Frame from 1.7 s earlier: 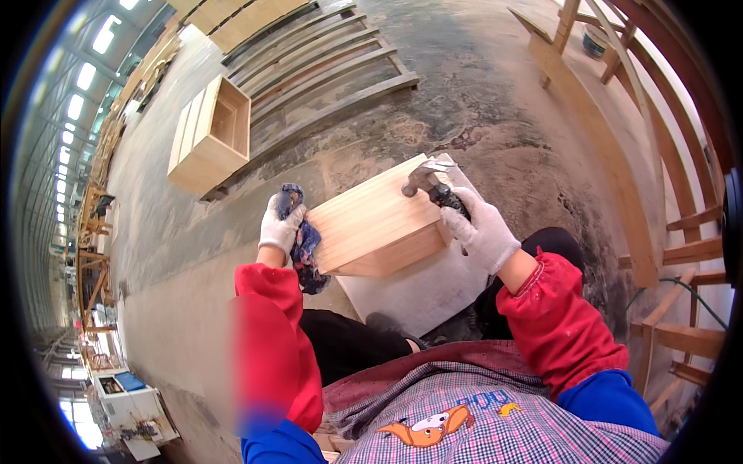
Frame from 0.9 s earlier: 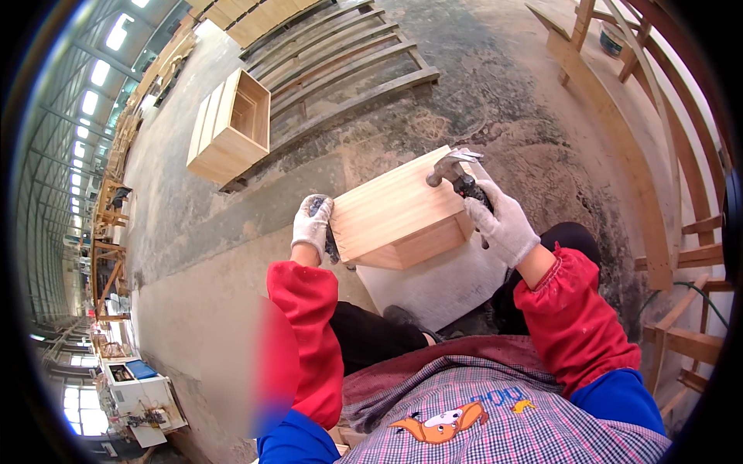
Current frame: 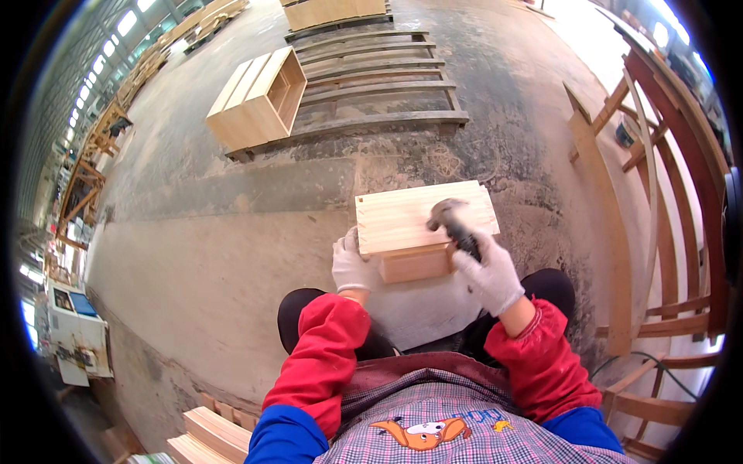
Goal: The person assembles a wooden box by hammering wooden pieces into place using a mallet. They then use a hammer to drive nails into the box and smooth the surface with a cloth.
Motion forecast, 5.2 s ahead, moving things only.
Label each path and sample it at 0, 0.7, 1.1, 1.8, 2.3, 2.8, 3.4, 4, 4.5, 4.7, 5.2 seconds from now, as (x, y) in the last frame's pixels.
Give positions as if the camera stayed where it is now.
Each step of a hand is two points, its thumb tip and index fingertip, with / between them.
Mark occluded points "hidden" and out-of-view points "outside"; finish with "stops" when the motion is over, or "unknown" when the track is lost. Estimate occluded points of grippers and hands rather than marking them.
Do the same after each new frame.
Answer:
light wooden box: (420, 227) (433, 225) (434, 220) (435, 219) (436, 220) (432, 219) (435, 215) (432, 224) (424, 230) (420, 230) (418, 228)
claw hammer with black handle: (457, 232) (387, 244) (383, 226) (378, 216) (386, 238) (380, 220) (383, 222) (379, 188) (456, 246) (466, 257) (536, 235)
dark blue patterned cloth: hidden hidden hidden hidden hidden hidden hidden hidden (356, 252) (343, 221) (339, 223)
left hand: (374, 253)/(355, 228) (383, 257)/(363, 229) (384, 255)/(362, 228) (382, 256)/(363, 232) (384, 255)/(366, 229) (382, 256)/(361, 232) (384, 256)/(364, 230) (380, 256)/(363, 234) (372, 255)/(358, 229) (360, 220)/(342, 194) (350, 185)/(340, 180)
right hand: (459, 257)/(461, 242) (390, 271)/(393, 246) (385, 250)/(388, 222) (381, 239)/(386, 210) (390, 255)/(394, 235) (386, 237)/(387, 216) (386, 236)/(391, 220) (379, 207)/(387, 187) (458, 267)/(466, 251) (462, 275)/(469, 261) (532, 259)/(538, 235)

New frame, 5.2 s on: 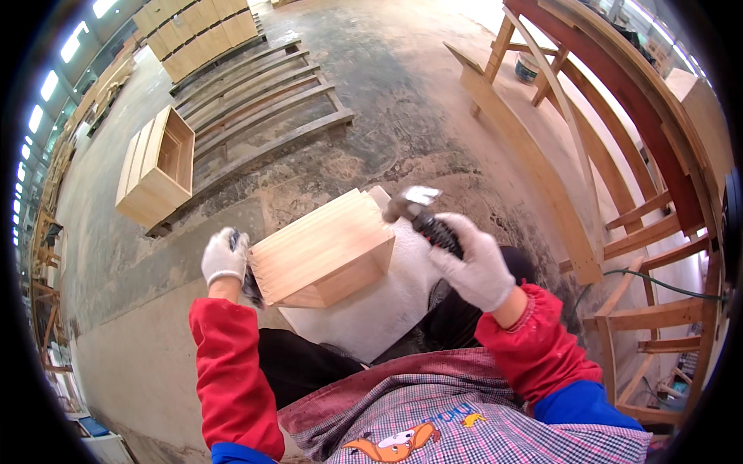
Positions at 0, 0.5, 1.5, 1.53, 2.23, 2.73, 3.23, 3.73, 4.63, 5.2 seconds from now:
light wooden box: (323, 251) (339, 256) (344, 249) (343, 248) (342, 249) (341, 246) (347, 246) (347, 246) (322, 217) (297, 255)
claw hammer with black handle: (428, 225) (418, 221) (405, 219) (406, 216) (398, 204) (390, 177) (438, 206) (396, 230) (449, 171) (382, 218)
dark blue patterned cloth: (247, 276) (307, 220) (309, 215) (308, 215) (309, 217) (306, 216) (304, 198) (367, 333) (331, 274) (330, 309)
left hand: (242, 236)/(232, 234) (341, 236)/(326, 211) (341, 231)/(328, 205) (341, 231)/(327, 205) (339, 230)/(327, 207) (338, 230)/(326, 207) (346, 245)/(347, 229) (377, 297)/(360, 290) (273, 269)/(293, 260) (296, 294)/(315, 287)
right hand: (432, 252)/(432, 223) (425, 243)/(425, 216) (408, 234)/(412, 219) (410, 230)/(414, 215) (401, 216)/(407, 201) (390, 192)/(398, 174) (436, 215)/(438, 209) (400, 248)/(399, 234) (439, 182)/(440, 171) (385, 240)/(386, 219)

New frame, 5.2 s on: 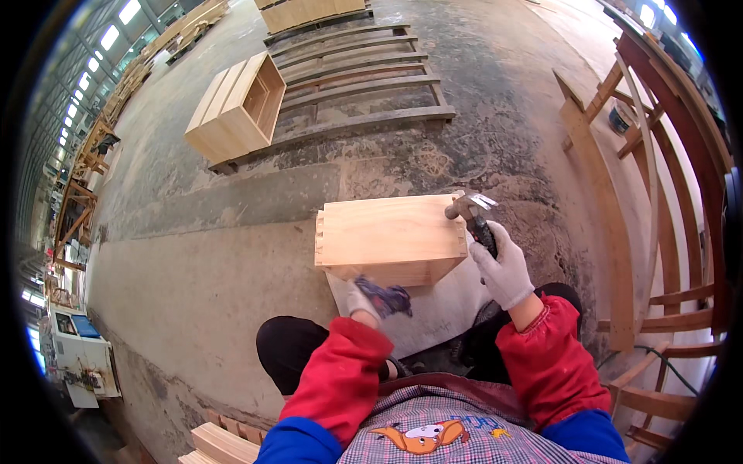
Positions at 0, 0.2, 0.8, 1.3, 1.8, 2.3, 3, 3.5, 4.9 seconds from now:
light wooden box: (390, 238) (388, 241) (412, 247) (416, 245) stops
claw hammer with black handle: (477, 227) (473, 229) (523, 211) (478, 215) (478, 206) (492, 180) (485, 196) (505, 194) (479, 223)
dark blue patterned cloth: (384, 297) (415, 307) (382, 255) (384, 254) stops
left hand: (356, 272)/(376, 271) (395, 270)/(409, 274) (395, 204)/(383, 197) stops
right hand: (474, 249)/(480, 229) (469, 250)/(476, 227) (514, 239)/(526, 205) (481, 229)/(489, 207) (479, 217)/(486, 199) (486, 199)/(493, 181) (483, 211)/(491, 196) (500, 217)/(505, 199) (481, 239)/(491, 233)

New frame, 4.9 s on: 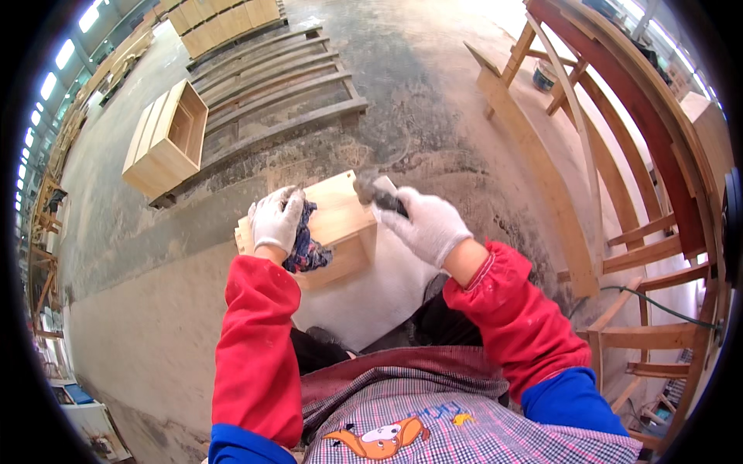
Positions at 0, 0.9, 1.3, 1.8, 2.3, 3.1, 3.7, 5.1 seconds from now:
claw hammer with black handle: (384, 200) (401, 198) (400, 192) (384, 207) (389, 190) (381, 174) (377, 174) (371, 279)
right hand: (387, 214)/(400, 206) (400, 219)/(410, 203) (397, 210)/(407, 198) (388, 214)/(397, 205) (391, 203)/(403, 195) (379, 190)/(392, 179) (374, 184)/(388, 179) (363, 267)/(364, 272)

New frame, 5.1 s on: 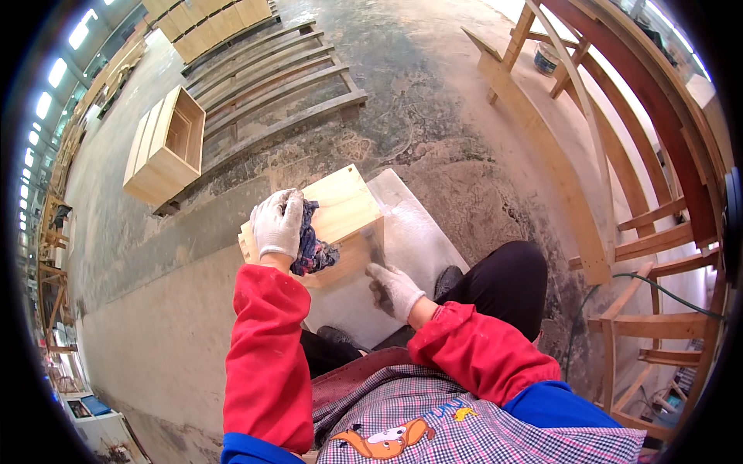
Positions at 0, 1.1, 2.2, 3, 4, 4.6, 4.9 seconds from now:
claw hammer with black handle: (378, 278) (389, 173) (265, 266) (268, 256) outside (228, 321) (275, 254)
dark blue patterned cloth: (312, 246) (287, 288) hidden hidden (311, 280) stops
left hand: (297, 198)/(294, 198) (285, 285)/(266, 257) (296, 262)/(267, 242) (293, 264)/(264, 244) (297, 271)/(266, 251) (295, 257)/(271, 245) (294, 267)/(267, 247)
right hand: (370, 267)/(371, 272) (392, 190)/(396, 170) (283, 292)/(261, 256) (281, 281)/(267, 243) outside (240, 340)/(223, 310) (288, 277)/(278, 239)

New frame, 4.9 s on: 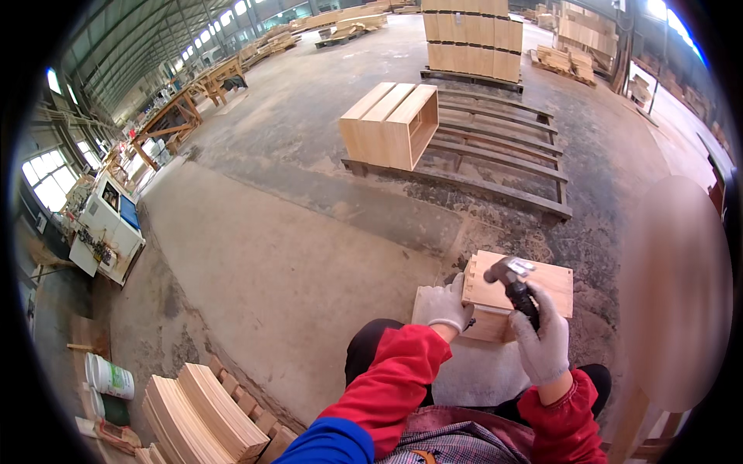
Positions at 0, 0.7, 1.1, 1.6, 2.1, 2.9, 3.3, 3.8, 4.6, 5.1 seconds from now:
claw hammer with black handle: (519, 295) (499, 292) (502, 290) (498, 289) (489, 291) (492, 272) (493, 269) (510, 261) (506, 262) (492, 273)
right hand: (516, 316)/(527, 287) (503, 307)/(504, 288) (503, 301)/(508, 283) (502, 303)/(509, 285) (493, 305)/(499, 292) (494, 289)/(501, 272) (493, 291)/(500, 269) (499, 284)/(510, 261) (494, 284)/(502, 270) (491, 282)/(499, 270)

